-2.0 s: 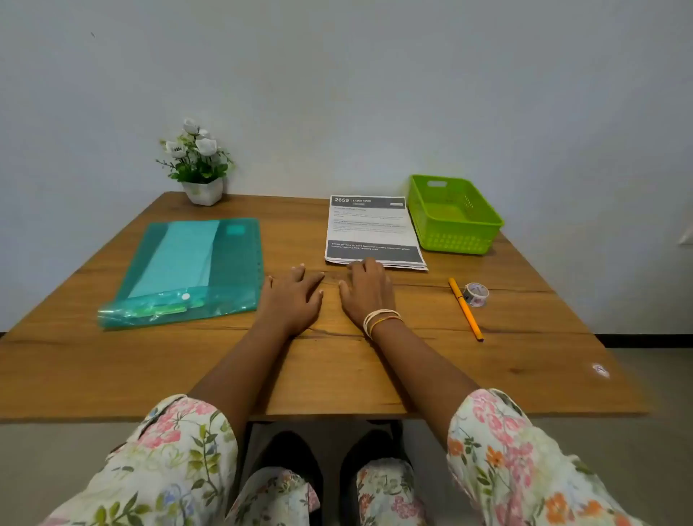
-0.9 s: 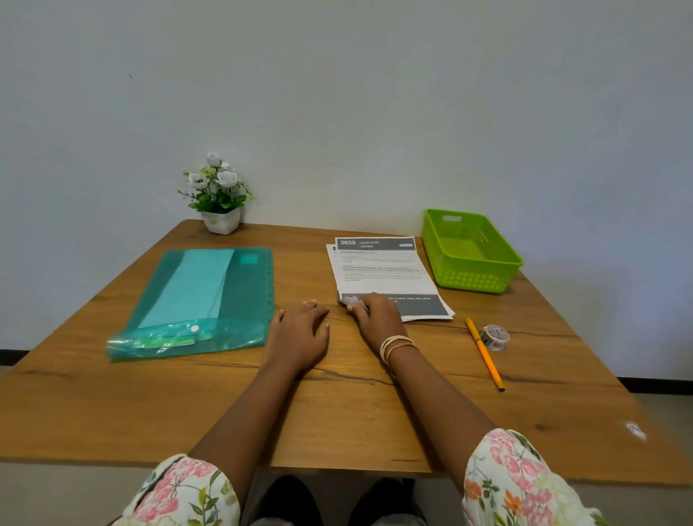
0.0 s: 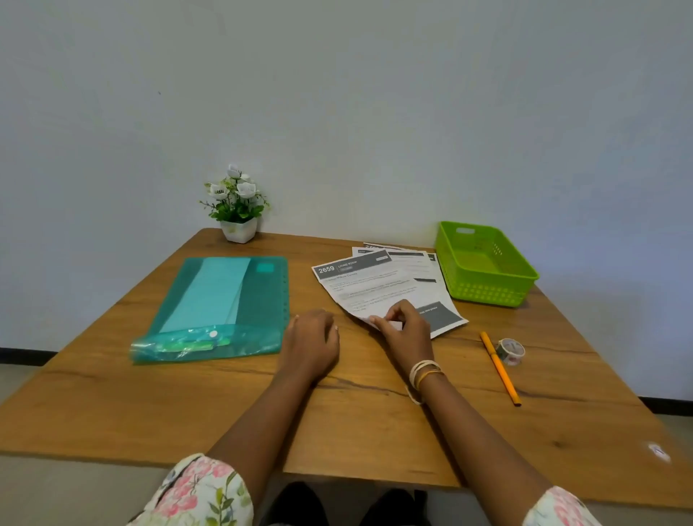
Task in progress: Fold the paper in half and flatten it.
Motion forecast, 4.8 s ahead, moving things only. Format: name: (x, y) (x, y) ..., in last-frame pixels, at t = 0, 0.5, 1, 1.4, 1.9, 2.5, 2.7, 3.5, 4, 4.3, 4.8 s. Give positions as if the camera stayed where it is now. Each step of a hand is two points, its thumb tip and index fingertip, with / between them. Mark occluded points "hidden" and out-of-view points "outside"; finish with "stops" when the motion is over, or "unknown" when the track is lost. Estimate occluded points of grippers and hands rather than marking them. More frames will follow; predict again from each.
printed paper sheet: (384, 293) (368, 316) (372, 338) (381, 335) (394, 341) (395, 341) (392, 340) (388, 341) (390, 340) (386, 342) (387, 335)
left hand: (334, 325)/(335, 319) (306, 319)/(301, 302) (306, 331)/(297, 305) (304, 331)/(297, 312) (323, 336)/(329, 332) (339, 348)/(327, 333) (345, 345)/(319, 333) (309, 329)/(304, 328) (330, 332)/(322, 341) (330, 324)/(326, 333) (354, 343)/(356, 317)
right hand: (372, 319)/(386, 322) (419, 360)/(403, 357) (436, 370)/(430, 376) (348, 366)/(351, 349) (351, 362)/(349, 355) (355, 369)/(355, 348) (353, 372)/(354, 347) (351, 375)/(351, 352) (350, 371)/(351, 352) (331, 390)/(342, 355) (363, 375)/(375, 338)

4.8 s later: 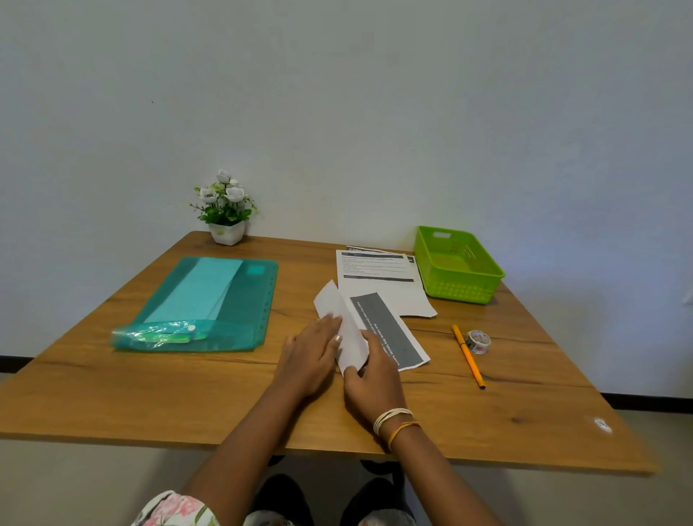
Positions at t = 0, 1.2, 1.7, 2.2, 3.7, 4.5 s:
printed paper sheet: (367, 326) (365, 330) (363, 329) (361, 360) (362, 353) (371, 341)
left hand: (337, 334)/(339, 311) (331, 317)/(339, 311) (329, 321)/(329, 305) (344, 341)/(350, 324) (330, 348)/(319, 321) (346, 342)/(332, 315)
right hand: (345, 363)/(356, 329) (347, 357)/(352, 337) (355, 358)/(355, 327) (379, 345)/(390, 341) (392, 353)/(409, 332) (401, 347)/(413, 327)

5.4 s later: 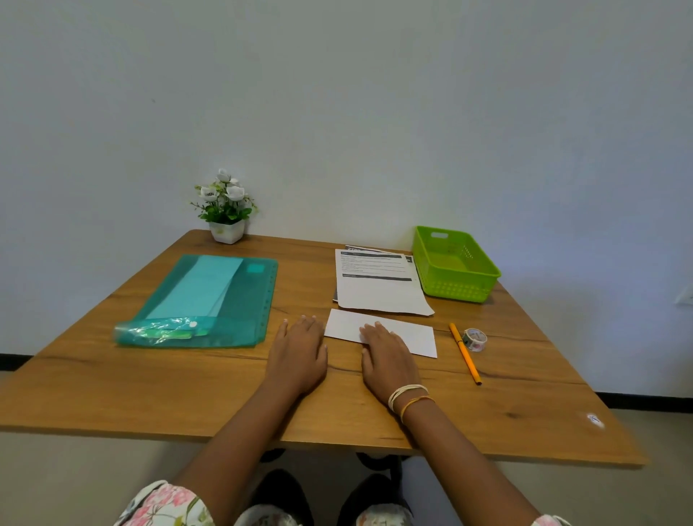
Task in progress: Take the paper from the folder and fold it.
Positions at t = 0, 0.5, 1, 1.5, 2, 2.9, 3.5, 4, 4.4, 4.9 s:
printed paper sheet: (382, 332) (367, 325) stops
teal plastic folder: (207, 300) (206, 299) (245, 296) (256, 298) (257, 299) (255, 299) (252, 301) (253, 299) (254, 295) (245, 286)
white paper envelope: hidden hidden hidden hidden hidden hidden (236, 291) (243, 294) (249, 291) (313, 247)
left hand: (326, 341)/(324, 317) (243, 339)/(222, 314) (258, 335)/(256, 312) (212, 318)/(208, 309) (199, 312)/(217, 311) (210, 322)/(214, 317) (204, 320)/(208, 313) (205, 324)/(209, 318) (206, 327)/(210, 318) (220, 313)/(212, 323)
right hand: (364, 345)/(362, 320) (289, 341)/(285, 328) (287, 319)/(289, 298) (264, 326)/(261, 315) (277, 357)/(276, 349) (273, 324)/(271, 315) (268, 337)/(264, 337) (258, 331)/(266, 329) (266, 316)/(272, 315) (362, 218)/(366, 214)

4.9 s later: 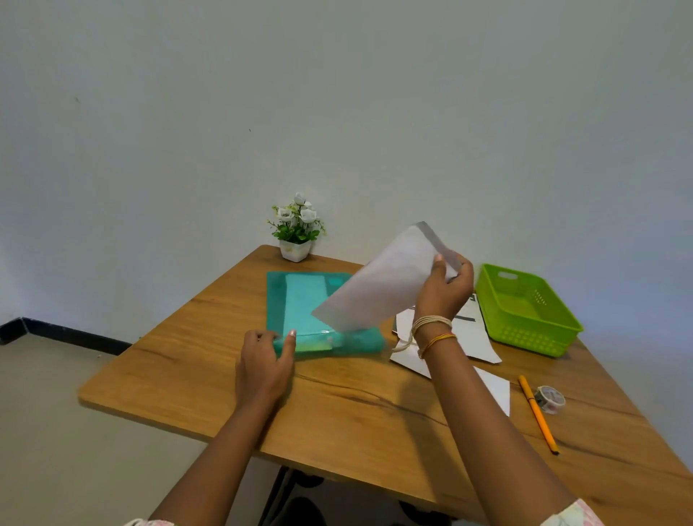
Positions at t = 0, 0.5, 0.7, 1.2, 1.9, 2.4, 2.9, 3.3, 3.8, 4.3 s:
printed paper sheet: (476, 385) (476, 385) (476, 385) (476, 385) (476, 385) (476, 385) (476, 385) (476, 385) (476, 385) (459, 369)
teal plastic folder: (316, 309) (316, 313) (304, 310) (262, 305) stops
white paper envelope: (388, 280) (382, 261) (346, 305) (331, 331) (347, 324) (350, 327) (350, 327) (349, 325) (364, 327) (358, 327)
left hand: (291, 333)/(281, 340) (323, 367)/(331, 338) (318, 355)/(310, 334) (303, 345)/(267, 326) (342, 338)/(343, 329) (361, 362)/(349, 341) (352, 355)/(350, 347) (366, 365)/(355, 347) (355, 357)/(355, 350) (352, 355)/(352, 354)
right hand: (442, 256)/(446, 252) (414, 258)/(422, 256) (371, 307)/(369, 301) (378, 365)/(363, 356) (383, 362)/(376, 342) (392, 370)/(382, 352) (369, 365)/(369, 346) (367, 360)/(367, 358) (368, 357)/(369, 353) (429, 363)/(445, 358)

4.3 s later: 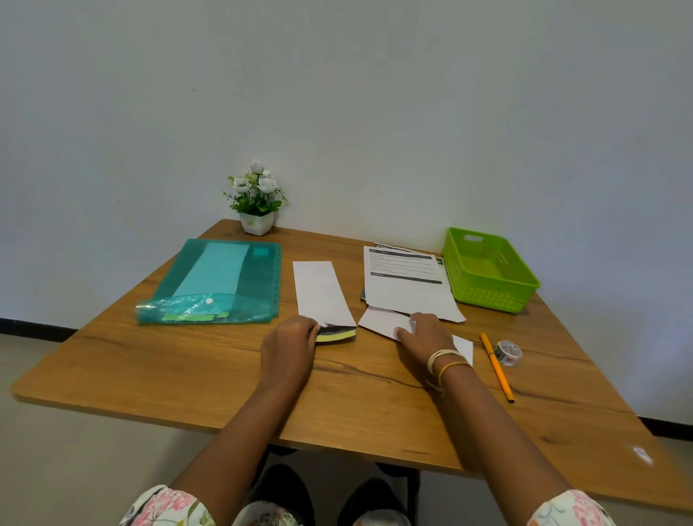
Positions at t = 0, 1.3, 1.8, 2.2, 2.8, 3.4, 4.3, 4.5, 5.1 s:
printed paper sheet: (412, 331) (373, 366) (362, 366) (351, 343) (336, 351) (342, 329) hidden hidden hidden
left hand: (315, 325)/(315, 325) (327, 321)/(323, 324) (324, 318)/(322, 319) (328, 319)/(327, 317) (324, 320)/(322, 321) (329, 323)/(330, 318) (334, 320)/(332, 320) (337, 323)/(338, 315) (337, 329)/(339, 320)
right hand: (394, 328)/(410, 322) (360, 342)/(377, 340) (347, 333)/(370, 332) (358, 326)/(367, 325) (357, 371)/(353, 344) (357, 326)/(363, 317) (364, 327)/(360, 324) (361, 322)/(359, 319) (357, 323)/(356, 320)

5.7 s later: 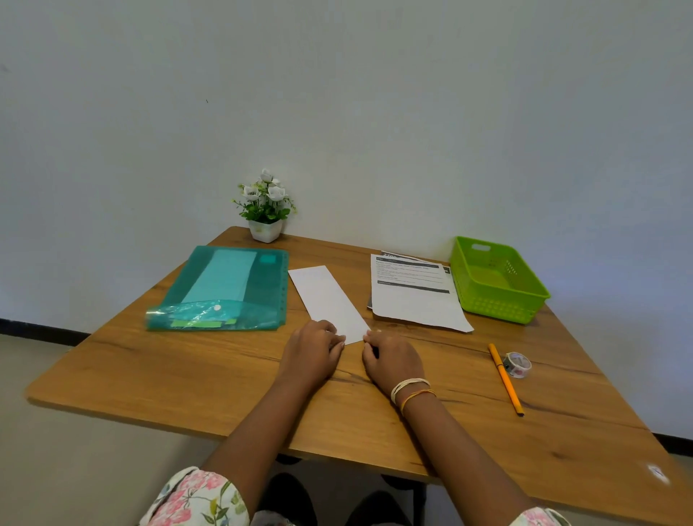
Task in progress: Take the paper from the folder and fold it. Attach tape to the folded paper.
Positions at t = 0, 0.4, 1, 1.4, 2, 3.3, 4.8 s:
white paper envelope: (327, 303) (327, 303) (331, 292) (322, 277) (362, 320) (388, 355) (381, 352)
small tape roll: (516, 364) (516, 364) (516, 364) (516, 364) (516, 364) (518, 362) (413, 353)
left hand: (344, 336)/(344, 330) (341, 337)/(344, 329) (343, 334)/(346, 321) (299, 300)/(297, 287) (293, 318)/(294, 315) (410, 350)/(401, 337) (404, 344)/(407, 334)
right hand: (366, 342)/(363, 331) (366, 336)/(369, 326) (352, 325)/(358, 326) (364, 314)/(358, 324) (412, 323)/(428, 314) (520, 368)/(515, 358) (420, 345)/(417, 341)

